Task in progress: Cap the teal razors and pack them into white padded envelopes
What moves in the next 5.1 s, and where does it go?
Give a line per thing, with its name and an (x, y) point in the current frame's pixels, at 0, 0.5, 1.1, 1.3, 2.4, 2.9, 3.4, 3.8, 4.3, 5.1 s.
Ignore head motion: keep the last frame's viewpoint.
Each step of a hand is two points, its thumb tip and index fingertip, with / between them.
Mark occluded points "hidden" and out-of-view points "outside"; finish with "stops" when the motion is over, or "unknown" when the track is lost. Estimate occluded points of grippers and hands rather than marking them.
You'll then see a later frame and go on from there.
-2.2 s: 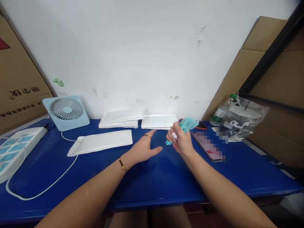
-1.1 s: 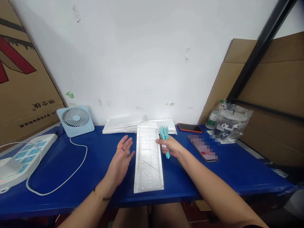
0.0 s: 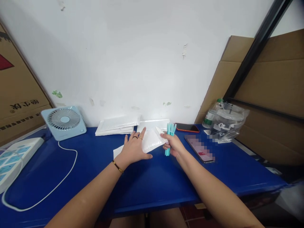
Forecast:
white padded envelope: (143, 144) (142, 148) (128, 155) (128, 156) (126, 153) (135, 158) (133, 159) (133, 158) (133, 160) (132, 157)
bundle of teal razors: (170, 137) (177, 132) (164, 137) (164, 138) (157, 155) (145, 179) (142, 177) (142, 176) hidden hidden
left hand: (151, 157)/(144, 129) (145, 151)/(148, 143) (151, 148)/(151, 138) (150, 148)/(150, 140) (148, 166)/(154, 147) (135, 189)/(139, 182) (134, 197)/(138, 194) (134, 196)/(136, 196) (134, 196)/(136, 196) (136, 185)/(136, 185)
right hand: (160, 134)/(165, 138) (177, 123)/(176, 129) (157, 133)/(151, 132) (154, 135)/(149, 135) (160, 152)/(154, 146) (151, 197)/(139, 162) (140, 188)/(134, 166) (142, 184)/(134, 167) (144, 170)/(139, 162) (152, 175)/(151, 176)

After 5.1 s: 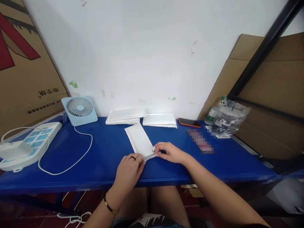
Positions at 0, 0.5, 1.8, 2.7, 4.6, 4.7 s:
white padded envelope: (140, 142) (141, 144) (129, 110) stops
white padded envelope: (160, 118) (160, 118) (157, 118) (153, 144) hidden (123, 130)
left hand: (144, 163)/(144, 163) (140, 156)/(138, 163) (130, 156)/(131, 152) (133, 145)/(132, 141) unknown
right hand: (158, 156)/(157, 157) (149, 165)/(147, 156) (155, 119)/(153, 111) (168, 139)/(163, 133) (151, 154)/(149, 141) (151, 154)/(149, 141)

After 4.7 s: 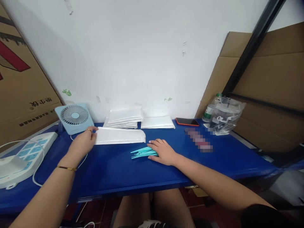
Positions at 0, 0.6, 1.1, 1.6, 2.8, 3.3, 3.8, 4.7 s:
pile of teal razors: (144, 153) (151, 151) stops
left hand: (95, 133)/(96, 130) (126, 138)/(130, 134) (148, 140)/(147, 142) (147, 144)/(145, 143) (147, 138)/(145, 142) (148, 142)/(146, 143) (146, 138)/(145, 142) (150, 147)/(148, 148)
right hand: (149, 158)/(147, 145) (161, 138)/(158, 138) (161, 140)/(162, 139) (155, 144)/(155, 142) (164, 139)/(164, 139) (163, 146)/(163, 143) (163, 140)/(164, 139) (164, 147)/(163, 144)

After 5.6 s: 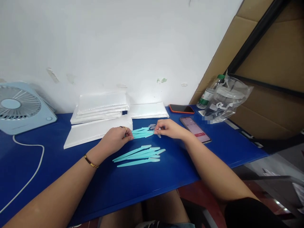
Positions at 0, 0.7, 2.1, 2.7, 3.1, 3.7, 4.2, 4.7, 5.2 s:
teal razor: hidden hidden hidden hidden hidden hidden (147, 153) (146, 151) (137, 136)
left hand: (132, 136)/(130, 139) (133, 134)/(132, 135) (136, 136)/(134, 138) (140, 142)/(136, 138) (141, 142)/(139, 145) (138, 140)/(137, 138) (139, 143)/(136, 145) (145, 146)/(142, 144) (137, 138)/(136, 134)
right hand: (156, 132)/(157, 133) (156, 133)/(156, 131) (151, 137)/(151, 135) (156, 149)/(156, 145) (152, 140)/(153, 139) (152, 138)/(153, 136) (149, 145)/(151, 144) (160, 154)/(160, 149) (156, 133)/(158, 132)

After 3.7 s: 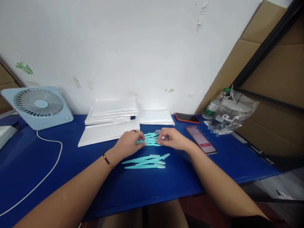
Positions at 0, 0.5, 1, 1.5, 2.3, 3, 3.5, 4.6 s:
teal razor: (145, 167) (145, 167) (145, 167) (145, 167) (145, 167) (146, 148) stops
teal razor: hidden (146, 162) (146, 162) (146, 162) (146, 144) hidden hidden hidden
teal razor: hidden (152, 158) (152, 155) (144, 141) hidden hidden hidden hidden
left hand: (145, 144)/(144, 142) (146, 148)/(142, 149) (152, 150)/(149, 149) (145, 142)/(143, 139) (147, 150)/(144, 145) (148, 144)/(145, 146) (143, 134)/(141, 140) (145, 138)/(143, 144)
right hand: (159, 144)/(159, 142) (155, 150)/(157, 149) (165, 160)/(166, 155) (162, 139)/(164, 138) (161, 137)/(162, 135) (164, 138)/(161, 136) (163, 131)/(162, 131) (157, 137)/(156, 135)

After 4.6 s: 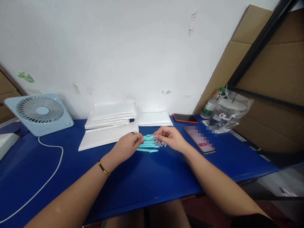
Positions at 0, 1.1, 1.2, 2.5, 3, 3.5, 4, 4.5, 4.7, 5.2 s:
clear razor cap: hidden hidden hidden (162, 136) (160, 134) (156, 133) (154, 135) (153, 136) (152, 137) (148, 136)
left hand: (143, 139)/(142, 145) (152, 150)/(149, 154) (150, 147)/(145, 154) (143, 144)/(143, 143) (144, 148)/(142, 150) (140, 139)/(140, 143) (139, 139)/(139, 142) (139, 139)/(139, 142) (139, 140)/(139, 142) (140, 141)/(141, 139)
right hand: (155, 138)/(154, 137) (157, 131)/(155, 131) (158, 132)/(156, 132) (161, 133)/(159, 134) (163, 134)/(161, 135) (159, 135)/(158, 135) (157, 137)/(156, 136) (156, 136)/(155, 136) (156, 137)/(155, 137) (164, 133)/(162, 132)

